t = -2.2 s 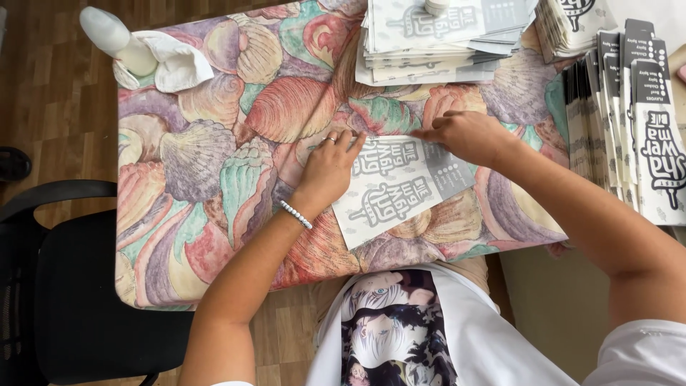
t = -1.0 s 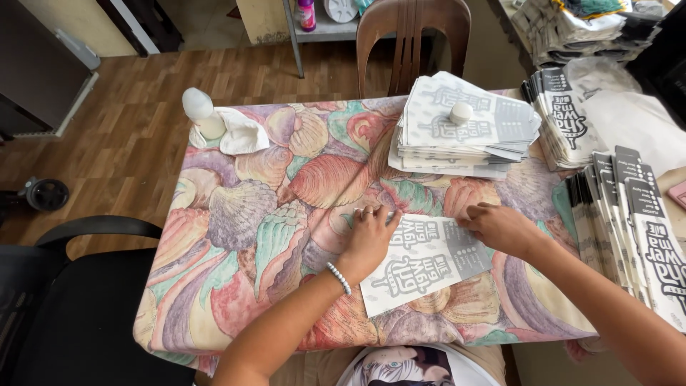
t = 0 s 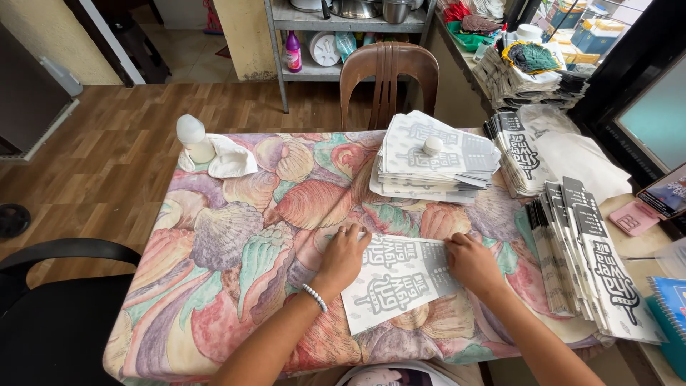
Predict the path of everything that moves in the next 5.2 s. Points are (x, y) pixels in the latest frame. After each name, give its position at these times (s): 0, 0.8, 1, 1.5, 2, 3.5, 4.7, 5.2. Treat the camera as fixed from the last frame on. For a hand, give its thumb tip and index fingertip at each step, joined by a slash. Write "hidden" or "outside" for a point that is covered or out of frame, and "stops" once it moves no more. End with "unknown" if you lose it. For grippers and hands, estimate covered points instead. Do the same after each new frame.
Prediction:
printed shawarma paper wrapper: (396, 279) (390, 279) (389, 283) (393, 282) (434, 244) (415, 253) (418, 264) (417, 266)
left hand: (357, 248)/(368, 235) (359, 247)/(371, 237) (360, 247)/(369, 237) (400, 263)/(395, 235) (416, 232)/(411, 217) (358, 246)/(366, 242) (362, 276)/(365, 276) (362, 278)/(365, 282)
right hand: (448, 253)/(448, 250) (426, 247)/(430, 253) (386, 250)/(384, 243) (444, 249)/(443, 252) (472, 237)/(499, 206) (394, 290)/(390, 289) (383, 281)/(382, 279) (383, 283)/(382, 281)

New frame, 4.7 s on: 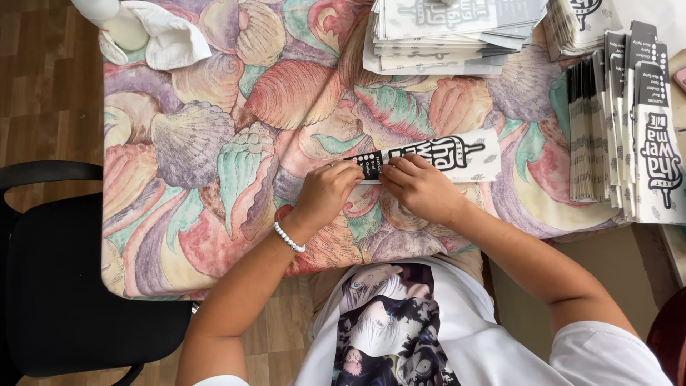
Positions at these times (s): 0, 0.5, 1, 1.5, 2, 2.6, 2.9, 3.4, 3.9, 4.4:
left hand: (359, 178)/(362, 178) (360, 181)/(364, 184) (358, 181)/(367, 186) (355, 181)/(367, 185) (359, 179)/(370, 181) (361, 184)/(370, 187) (358, 182)/(370, 185) (361, 182)/(383, 178) (362, 176)/(370, 172) (358, 177)/(369, 174)
right hand: (384, 183)/(382, 180) (384, 185)/(382, 182) (401, 179)/(391, 179) (404, 187)/(400, 185) (416, 187)/(413, 182) (457, 183)/(453, 183) (461, 182)/(459, 183) (443, 178)/(436, 177) (472, 182)/(450, 178) (463, 182)/(452, 178)

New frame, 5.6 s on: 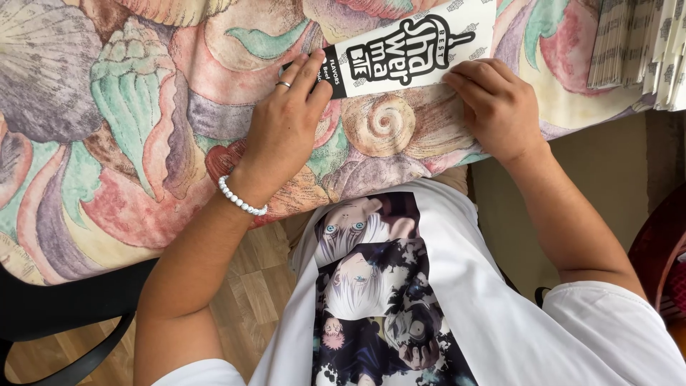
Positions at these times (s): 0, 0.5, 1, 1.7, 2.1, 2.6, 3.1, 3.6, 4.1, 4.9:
left hand: (314, 95)/(320, 99) (318, 98)/(323, 101) (323, 106)/(338, 101) (323, 97)/(332, 90) (318, 96)/(331, 92) (332, 118)/(362, 80) (312, 96)/(324, 84) (299, 85)/(319, 65) (292, 82)/(320, 44) (341, 56)/(330, 51)
right hand: (474, 79)/(447, 76) (477, 80)/(448, 78) (392, 95)/(384, 89) (420, 71)/(390, 54) (373, 49)/(347, 44) (507, 26)/(492, 20) (454, 89)/(445, 87) (438, 60)/(423, 46) outside/(471, 6) (437, 77)/(427, 81)

